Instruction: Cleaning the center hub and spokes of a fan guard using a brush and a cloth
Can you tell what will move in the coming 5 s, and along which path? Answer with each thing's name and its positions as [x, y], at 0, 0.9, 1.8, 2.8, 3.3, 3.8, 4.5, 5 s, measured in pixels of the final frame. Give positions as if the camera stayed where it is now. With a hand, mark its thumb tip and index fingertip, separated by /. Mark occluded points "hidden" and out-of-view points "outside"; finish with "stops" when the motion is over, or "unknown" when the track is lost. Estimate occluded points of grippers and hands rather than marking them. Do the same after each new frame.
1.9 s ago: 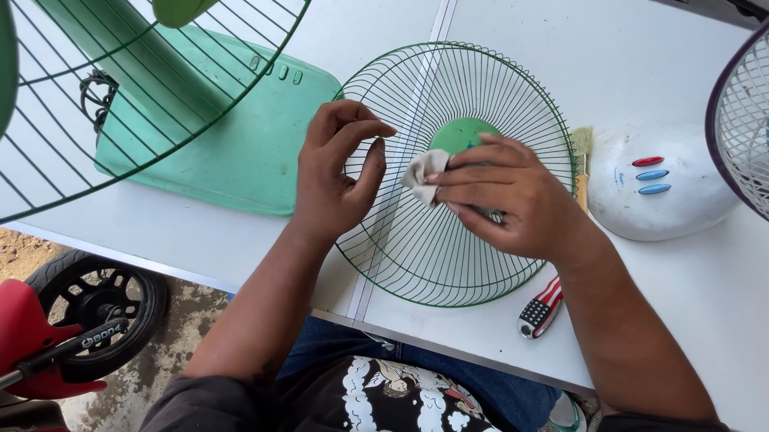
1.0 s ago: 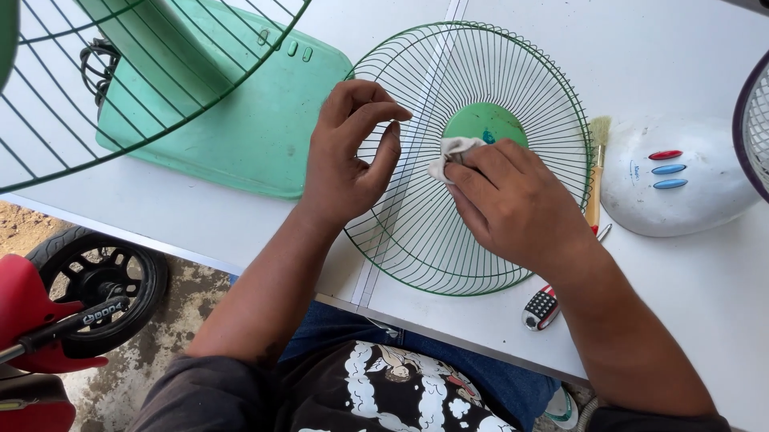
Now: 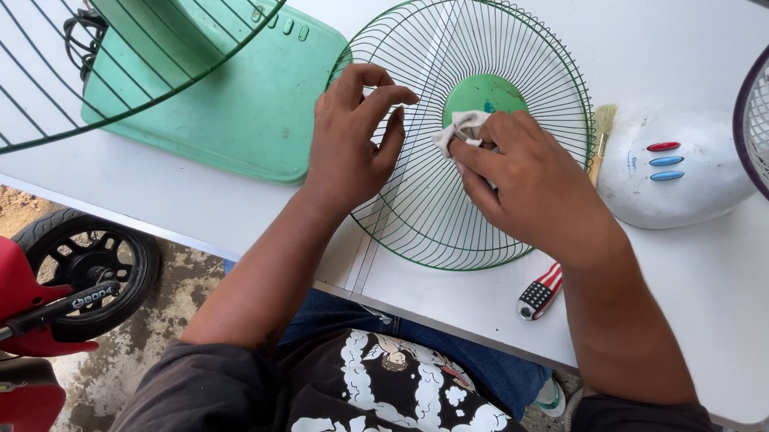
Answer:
white cleaning cloth: [464, 131] [652, 140] [556, 131] [524, 77] [510, 55] [471, 99] [491, 84] [370, 177]
left hand: [394, 115]/[411, 100] [395, 120]/[415, 104] [398, 119]/[415, 105] [397, 118]/[414, 105] [391, 117]/[415, 107] [391, 111]/[369, 47] [370, 95]/[352, 49] [330, 79]/[357, 44]
right hand: [464, 164]/[450, 142] [667, 75]/[641, 94] [567, 194]/[564, 125] [537, 117]/[526, 81] [499, 116]/[520, 56] [453, 187]/[456, 109] [502, 121]/[505, 73] [393, 275]/[369, 220]

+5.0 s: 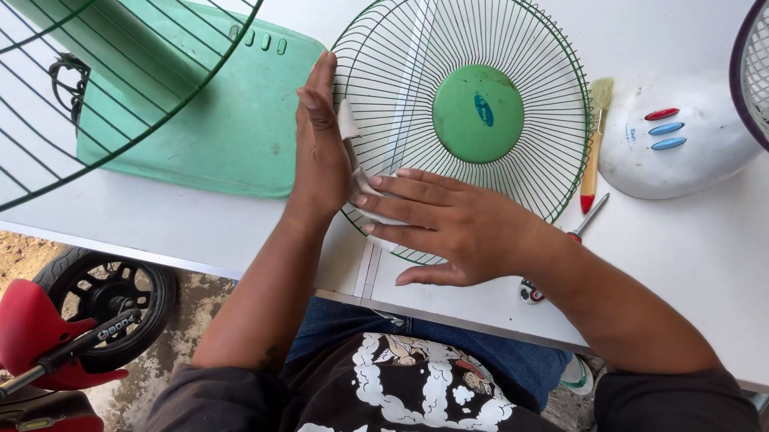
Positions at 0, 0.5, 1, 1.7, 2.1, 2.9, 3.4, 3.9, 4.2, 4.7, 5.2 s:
white cleaning cloth: [361, 186] [541, 53] [454, 99] [412, 151] [552, 34] [531, 64] [525, 82] [435, 110] [520, 42] [492, 69] [462, 91]
left hand: [305, 97]/[331, 54] [366, 102]/[335, 58] [366, 99]/[328, 58] [374, 101]/[335, 58] [372, 96]/[335, 56] [371, 98]/[338, 57] [371, 100]/[338, 58] [371, 99]/[338, 58] [362, 95]/[338, 55] [364, 98]/[338, 56] [367, 101]/[338, 60]
right hand: [395, 281]/[364, 229] [526, 81]/[537, 36] [479, 116]/[494, 67] [410, 267]/[375, 187] [515, 77]/[536, 26] [453, 146]/[502, 57] [443, 177]/[443, 83] [404, 236]/[383, 148] [476, 109]/[494, 38] [438, 158]/[473, 62] [425, 200]/[428, 106]

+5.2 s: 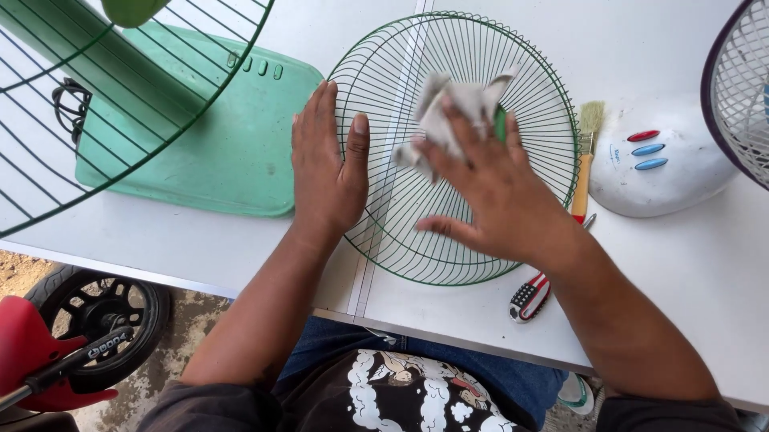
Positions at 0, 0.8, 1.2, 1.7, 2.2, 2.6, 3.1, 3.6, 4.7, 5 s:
white cleaning cloth: [451, 114] [441, 124] [404, 141] [393, 206] [394, 186] [391, 211] [415, 228] [586, 218] [444, 174] [424, 204]
right hand: [417, 218]/[419, 128] [422, 239]/[403, 156] [402, 270]/[373, 187] [419, 283]/[397, 253] [406, 266]/[378, 218] [408, 265]/[372, 236] [464, 269]/[421, 204] [594, 150]/[586, 119] [442, 171]/[441, 149] [412, 199]/[407, 185]

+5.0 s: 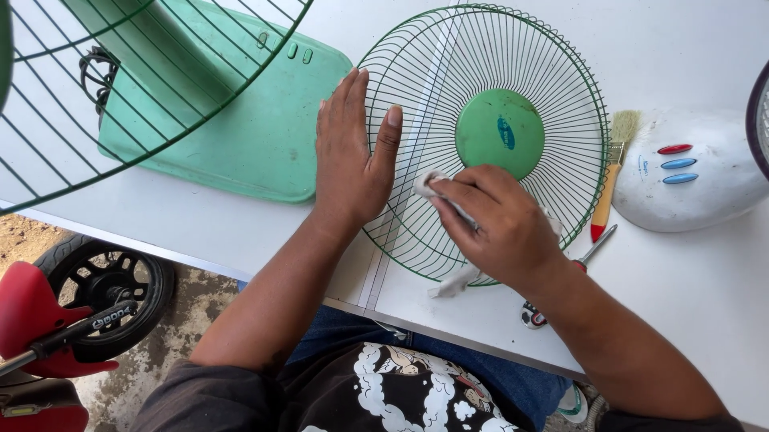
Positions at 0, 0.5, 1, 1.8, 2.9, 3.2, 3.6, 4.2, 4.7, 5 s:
white cleaning cloth: [447, 202] [466, 171] [467, 135] [569, 164] [532, 80] [567, 127] [561, 151] [469, 120] [468, 122] [442, 123]
right hand: [435, 196]/[432, 181] [463, 169]/[461, 144] [463, 138]/[459, 108] [567, 153]/[550, 138] [547, 107]/[529, 97] [559, 180]/[557, 183] [513, 212]/[504, 194] [472, 143]/[465, 103] [454, 180]/[466, 80] [454, 157]/[433, 103]

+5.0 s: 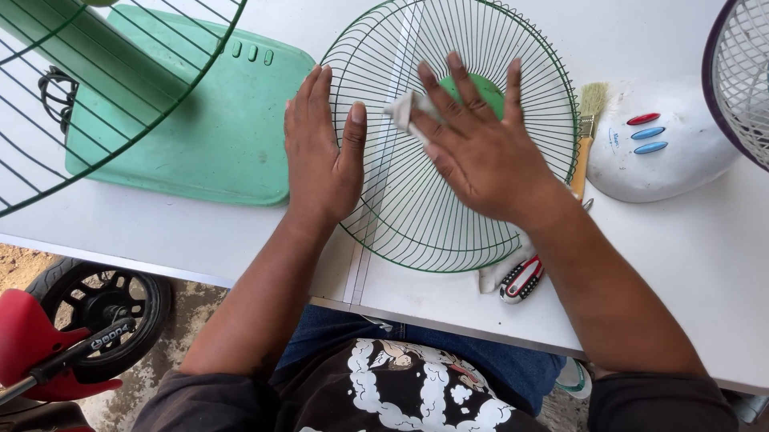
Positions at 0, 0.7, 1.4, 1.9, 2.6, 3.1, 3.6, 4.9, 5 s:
white cleaning cloth: [408, 114] [488, 75] [543, 214] [548, 213] [544, 212] [542, 192] stops
right hand: [424, 148]/[398, 95] [486, 105]/[485, 69] [482, 127]/[495, 83] [487, 144]/[473, 104] [500, 134]/[473, 90] [506, 98]/[506, 83] [512, 92]/[508, 81] [498, 94]/[499, 90] [494, 96]/[498, 92]

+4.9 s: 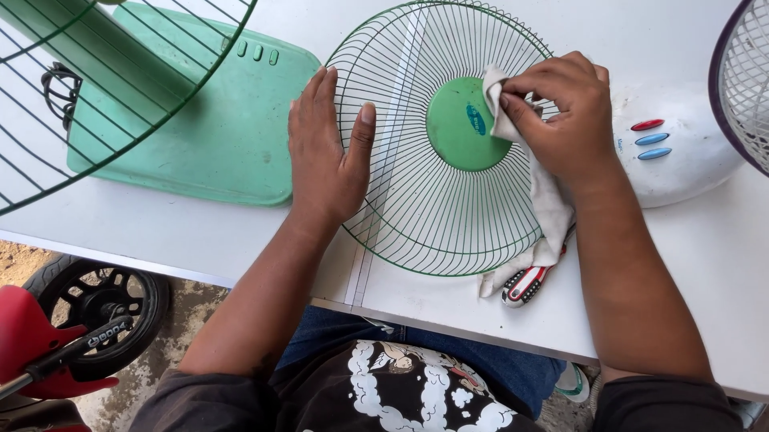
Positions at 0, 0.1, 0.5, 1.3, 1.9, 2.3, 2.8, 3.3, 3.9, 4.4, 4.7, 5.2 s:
white cleaning cloth: [543, 192] [544, 193] [543, 195] [533, 187] [530, 188] [525, 190] [502, 150] [513, 158] [507, 142] stops
right hand: [503, 97]/[504, 94] [499, 99]/[503, 95] [499, 97]/[501, 91] [489, 92]/[488, 83] [476, 111]/[479, 94] [479, 96]/[482, 90] [472, 112]/[480, 109] [529, 84]/[538, 89] [514, 85]/[525, 93] stops

